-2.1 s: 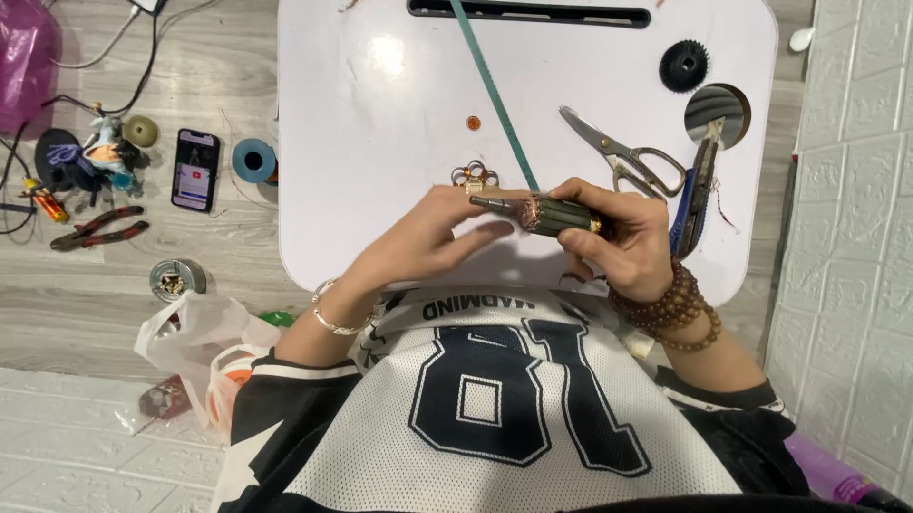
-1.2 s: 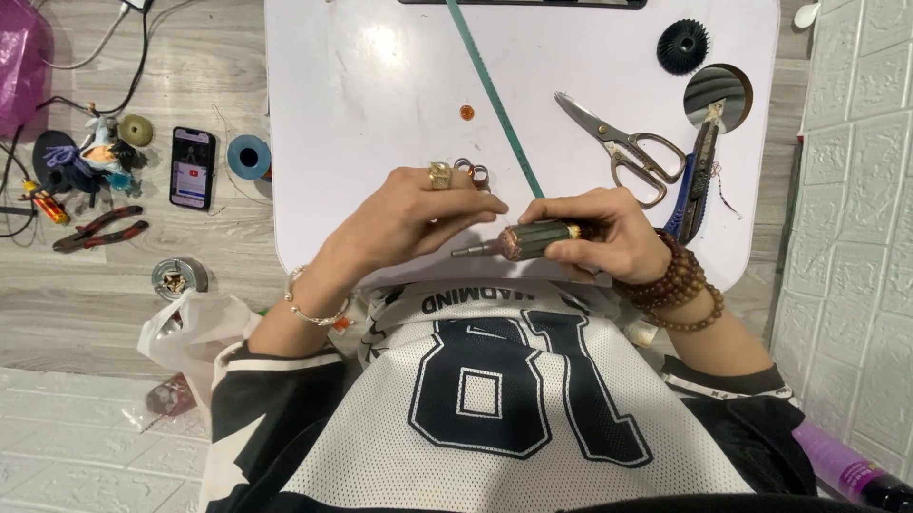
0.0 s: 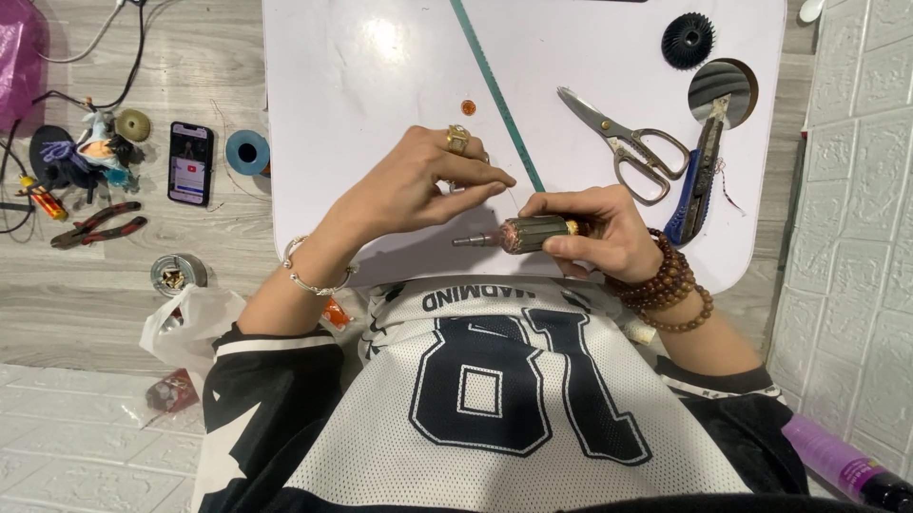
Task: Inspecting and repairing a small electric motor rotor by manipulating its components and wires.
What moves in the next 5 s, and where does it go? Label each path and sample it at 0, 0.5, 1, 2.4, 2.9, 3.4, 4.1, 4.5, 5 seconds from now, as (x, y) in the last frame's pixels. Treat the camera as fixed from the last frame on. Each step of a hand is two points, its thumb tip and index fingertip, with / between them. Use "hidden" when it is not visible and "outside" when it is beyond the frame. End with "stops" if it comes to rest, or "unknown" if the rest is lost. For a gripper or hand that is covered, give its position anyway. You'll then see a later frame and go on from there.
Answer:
motor rotor with metal shaft: (534, 232) (541, 167) (539, 155) (528, 216) (542, 230) (542, 221) (538, 241) (536, 253) (552, 219)
thin copper wire strand: (514, 198) hidden hidden hidden hidden hidden (401, 184) stops
left hand: (499, 185)/(509, 186) (500, 179)/(500, 179) (507, 165)/(507, 157) (524, 240)/(525, 184) (475, 221)/(491, 227) (426, 210)/(432, 230) (502, 251)/(522, 210) (510, 266)/(538, 234) (515, 243)/(529, 232)
right hand: (549, 240)/(527, 208) (548, 183)/(542, 140) (549, 169)/(544, 125) (532, 224)/(519, 217) (549, 232)/(532, 231) (550, 229)/(535, 217) (546, 246)/(530, 243) (548, 257)/(532, 256) (559, 226)/(550, 215)

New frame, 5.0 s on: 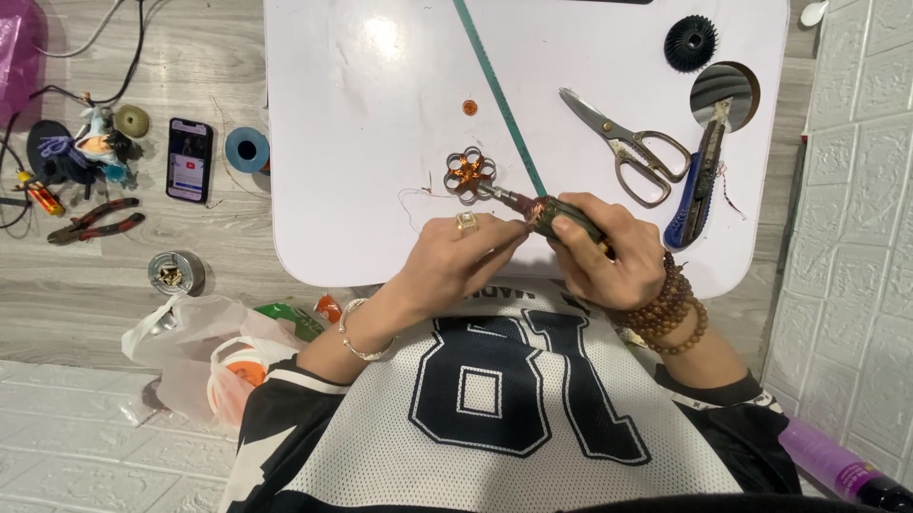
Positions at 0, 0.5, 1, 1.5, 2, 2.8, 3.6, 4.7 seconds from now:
motor rotor with metal shaft: (553, 218) (537, 228) (543, 254) (544, 255) (544, 261) (548, 272) (530, 301) (570, 182)
thin copper wire strand: (407, 204) (407, 204) hidden hidden hidden hidden hidden (498, 140)
left hand: (516, 242)/(530, 231) (512, 253)/(512, 243) (518, 269)/(533, 243) (523, 274)/(529, 256) (524, 279)/(529, 261) (524, 294)/(537, 268) (505, 301)/(513, 291) (476, 179)/(479, 172)
right hand: (561, 225)/(552, 214) (551, 237)/(526, 224) (554, 260)/(532, 255) (556, 261)/(536, 257) (548, 273)/(547, 270) (548, 282)/(538, 274) (532, 336)/(525, 314) (553, 201)/(583, 158)

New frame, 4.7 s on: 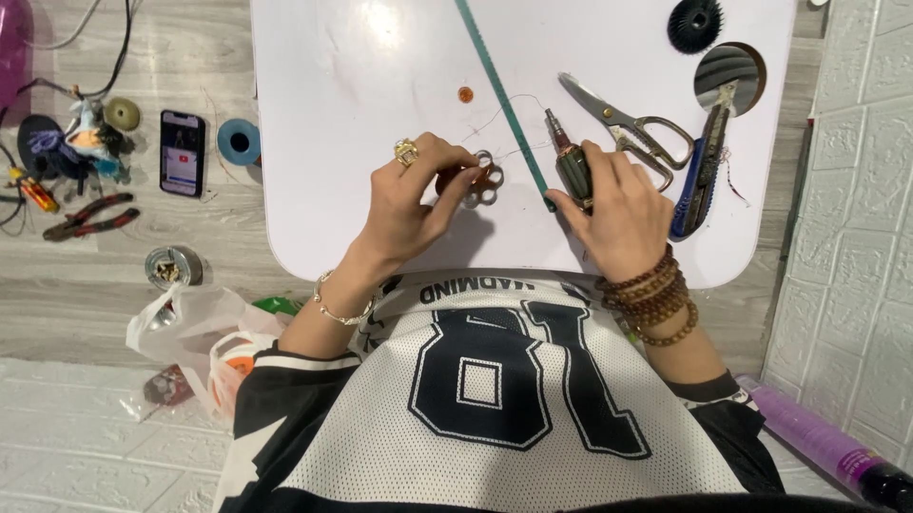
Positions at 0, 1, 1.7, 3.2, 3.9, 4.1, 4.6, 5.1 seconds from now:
motor rotor with metal shaft: (573, 170) (574, 191) (574, 140) stops
thin copper wire strand: (499, 125) (534, 163) (540, 206) (537, 222) (536, 243) (536, 245) (539, 217) hidden
left hand: (476, 167)/(480, 160) (509, 169)/(513, 168) (528, 197)/(534, 195) (516, 216)/(522, 213) (520, 240)/(519, 237) (522, 245)/(522, 246) (515, 218)/(519, 217) (515, 202)/(520, 193)
right hand: (555, 190)/(586, 145) (554, 194)/(557, 162) (542, 196)/(537, 196) (553, 224)/(544, 227) (539, 237)/(533, 239) (540, 237)/(533, 239) (542, 210)/(546, 192) (535, 187)/(535, 180)

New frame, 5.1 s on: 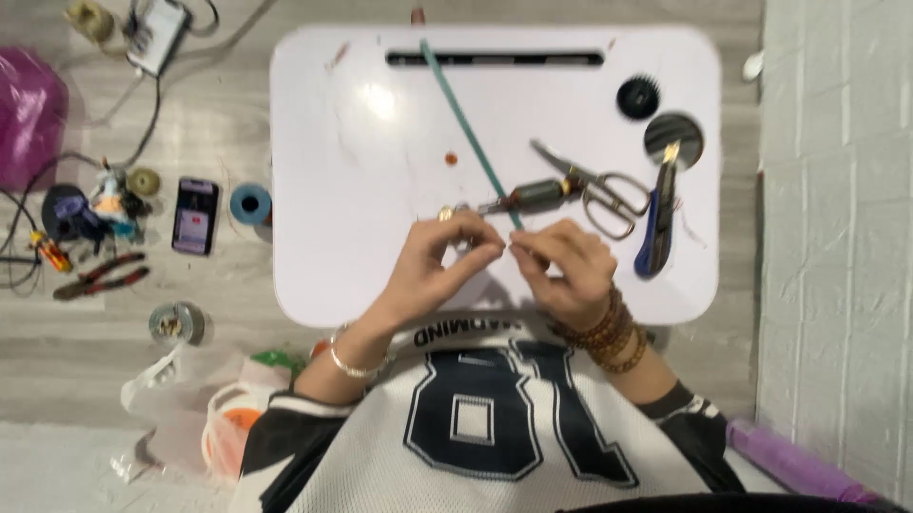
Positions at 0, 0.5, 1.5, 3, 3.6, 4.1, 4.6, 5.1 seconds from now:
motor rotor with metal shaft: (536, 197) (536, 197) (535, 208) (538, 286) (535, 302) (533, 304) (544, 297) (540, 296)
left hand: (498, 252)/(501, 244) (495, 228)/(494, 225) (474, 215)/(480, 208) (511, 287)/(513, 285) (508, 302)/(509, 297) (508, 301)/(506, 299) (508, 315)/(519, 285) (521, 320)/(522, 292)
right hand: (515, 238)/(514, 232) (501, 224)/(500, 226) (535, 219)/(525, 194) (542, 301)/(525, 281) (537, 313)/(524, 309) (532, 315)/(518, 311) (535, 309)/(530, 306) (541, 301)/(528, 303)

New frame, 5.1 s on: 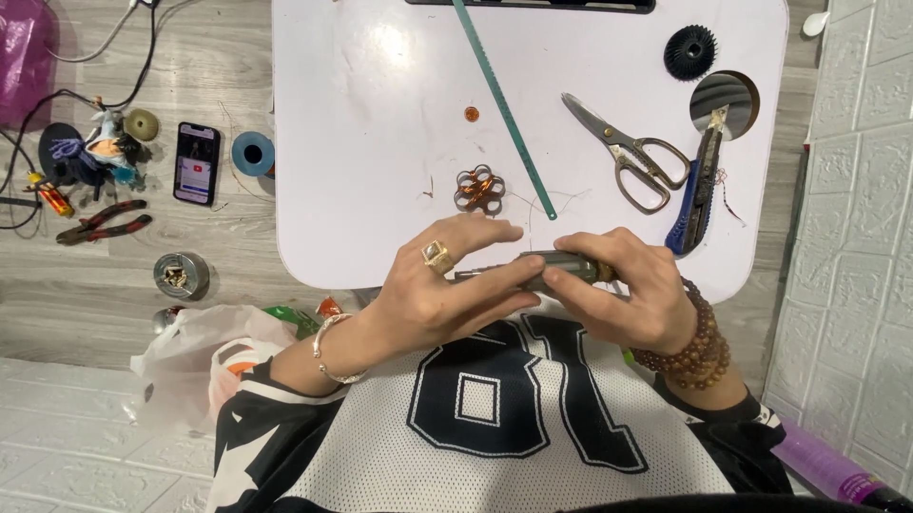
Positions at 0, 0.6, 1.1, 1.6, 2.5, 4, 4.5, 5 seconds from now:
motor rotor with metal shaft: (559, 268) (559, 271) (554, 265) (536, 253) (537, 239) (465, 209) (501, 220) (517, 237)
lime green lighter: hidden hidden hidden hidden hidden (737, 302) (737, 302) outside
left hand: (533, 290)/(537, 261) (533, 296)/(538, 270) (530, 282)/(537, 263) (523, 271)/(529, 229) (522, 257)/(528, 220) (453, 224)/(448, 198) (488, 230)/(485, 207) (502, 250)/(507, 226)
right hand: (556, 270)/(541, 273) (556, 275)/(544, 281) (551, 274)/(539, 276) (530, 267)/(542, 236) (526, 254)/(529, 215) (543, 327)/(542, 326) (623, 352)/(617, 339) outside

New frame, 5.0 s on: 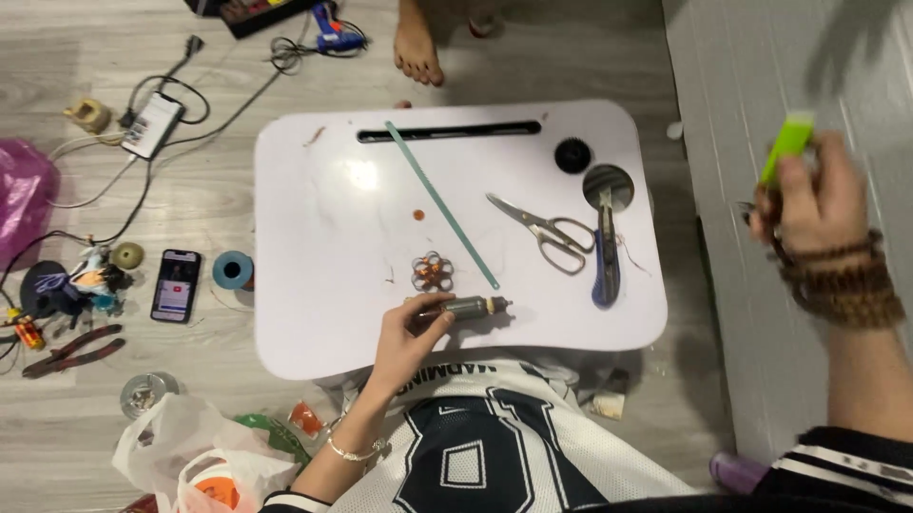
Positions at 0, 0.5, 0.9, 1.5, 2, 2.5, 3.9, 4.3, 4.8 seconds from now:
motor rotor with metal shaft: (464, 308) (462, 294) (471, 299) (469, 302) (474, 311) (475, 314) (478, 323) (495, 342) (503, 328)
left hand: (452, 320)/(454, 299) (447, 304)/(452, 282) (465, 307)/(464, 285) (468, 315)/(463, 288) (471, 326)/(466, 298) (464, 328)/(465, 305) (461, 318)/(461, 307) (472, 389)/(489, 308) (473, 336)/(485, 313)
right hand: (786, 156)/(780, 149) (783, 31)/(753, 37) (476, 319)/(471, 308) (467, 310)/(463, 310) (471, 321)/(466, 324) (475, 317)/(469, 323) (461, 337)/(478, 331) (483, 366)/(505, 341) (487, 341)/(514, 326)

